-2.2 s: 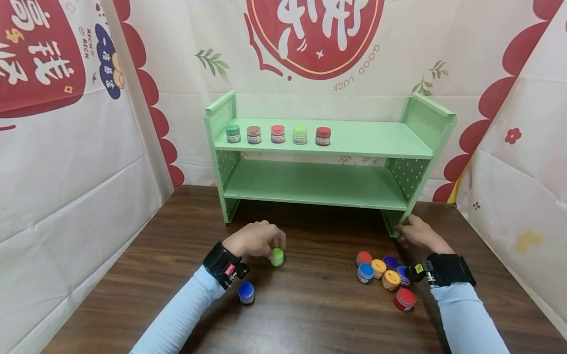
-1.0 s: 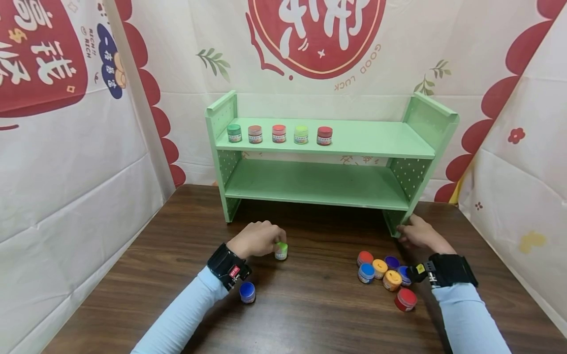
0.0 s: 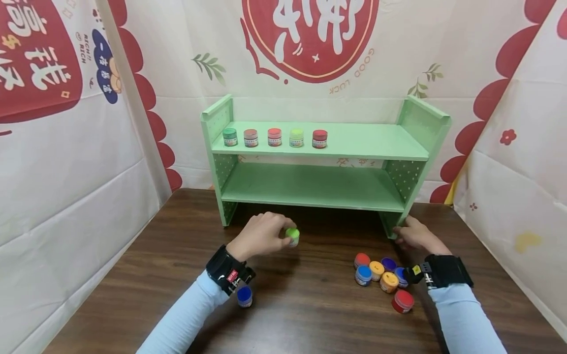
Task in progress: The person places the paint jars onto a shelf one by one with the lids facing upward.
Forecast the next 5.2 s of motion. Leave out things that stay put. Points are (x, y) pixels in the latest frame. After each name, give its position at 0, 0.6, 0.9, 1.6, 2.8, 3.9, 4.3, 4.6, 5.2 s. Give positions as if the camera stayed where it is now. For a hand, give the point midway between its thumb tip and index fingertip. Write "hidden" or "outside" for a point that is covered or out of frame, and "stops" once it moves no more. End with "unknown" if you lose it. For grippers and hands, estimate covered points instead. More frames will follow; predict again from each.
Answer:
lime green paint jar: (292, 237) (338, 154) (346, 143) stops
dark blue paint jar: (245, 297) (245, 297) (245, 297) (245, 297) (245, 297) (243, 297) (250, 292) (265, 286) (274, 277)
left hand: (303, 234) (348, 154) (357, 141) (357, 138) (289, 215) (264, 280) (267, 283) (279, 276) (286, 273)

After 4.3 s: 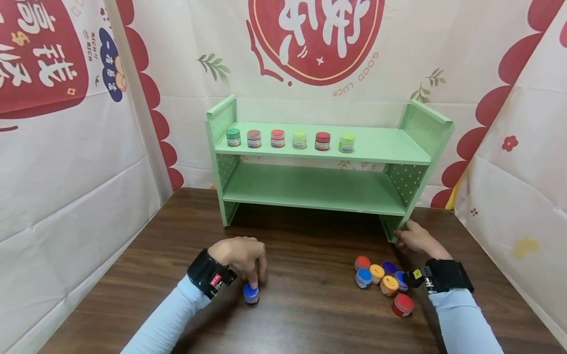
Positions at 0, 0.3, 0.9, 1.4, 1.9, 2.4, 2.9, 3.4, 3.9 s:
dark blue paint jar: (252, 293) (267, 287) (276, 278) (279, 265) (279, 264) (280, 260) (288, 257) (320, 204) (368, 148)
left hand: (269, 284) (281, 277) (288, 274) (292, 264) (291, 266) (292, 261) (300, 258) (332, 204) (381, 147)

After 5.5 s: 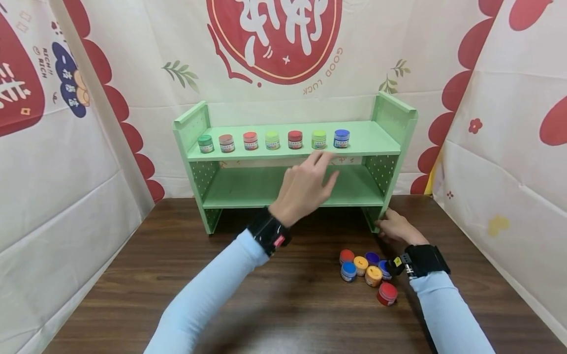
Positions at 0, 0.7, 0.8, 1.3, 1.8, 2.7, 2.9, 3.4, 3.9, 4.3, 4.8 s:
red paint jar: (346, 257) (346, 257) (346, 257) (346, 257) (346, 257) (345, 256) (345, 256) (347, 251) (346, 248) stops
left hand: (345, 164) (263, 193) (247, 186) (206, 182) (217, 203) (215, 215) stops
right hand: (386, 219) (384, 219) (384, 220) (392, 222) (369, 208) (350, 251) (350, 250) (352, 245) (352, 245) (353, 247) (354, 241)

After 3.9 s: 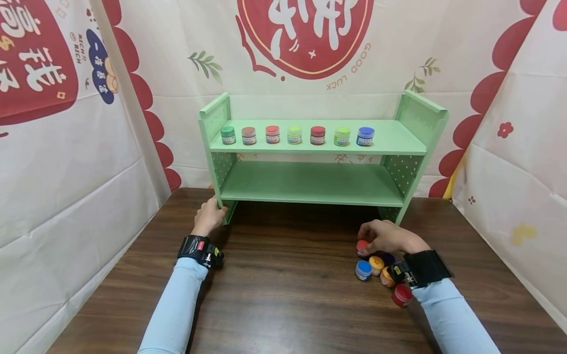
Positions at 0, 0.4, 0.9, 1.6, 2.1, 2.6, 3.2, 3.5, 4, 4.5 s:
red paint jar: (362, 248) (363, 248) (363, 244) (378, 208) (384, 192) (382, 189) (377, 186) stops
right hand: (370, 246) (370, 247) (372, 242) (387, 207) (395, 191) (391, 186) (387, 183) (388, 182) (392, 195) (384, 243)

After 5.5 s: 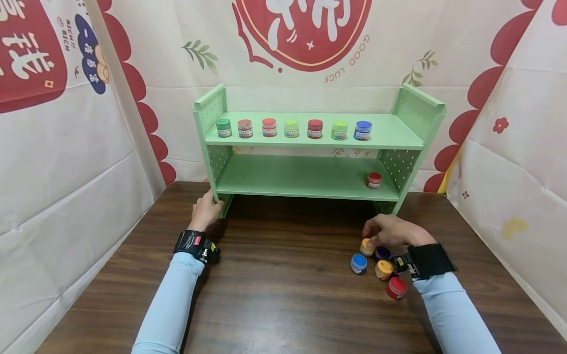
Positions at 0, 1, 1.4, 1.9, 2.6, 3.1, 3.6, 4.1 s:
orange-yellow paint jar: (368, 247) (367, 244) (366, 244) (366, 242) (365, 239) (365, 239) (364, 228) (370, 202)
right hand: (375, 243) (373, 242) (374, 243) (372, 242) (372, 239) (372, 238) (371, 225) (379, 199)

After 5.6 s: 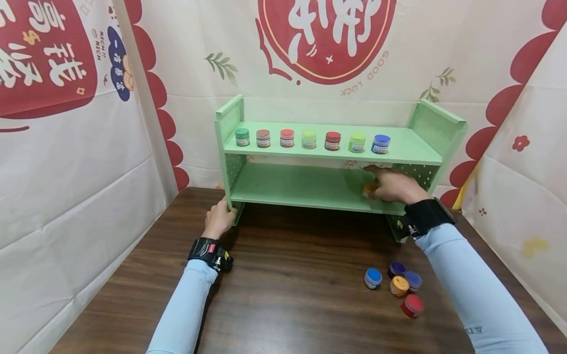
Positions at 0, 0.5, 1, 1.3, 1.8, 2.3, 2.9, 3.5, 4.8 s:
right hand: (374, 186) (387, 215) (398, 255) (400, 258) (403, 264) (406, 266) (407, 266) (403, 262) (404, 260)

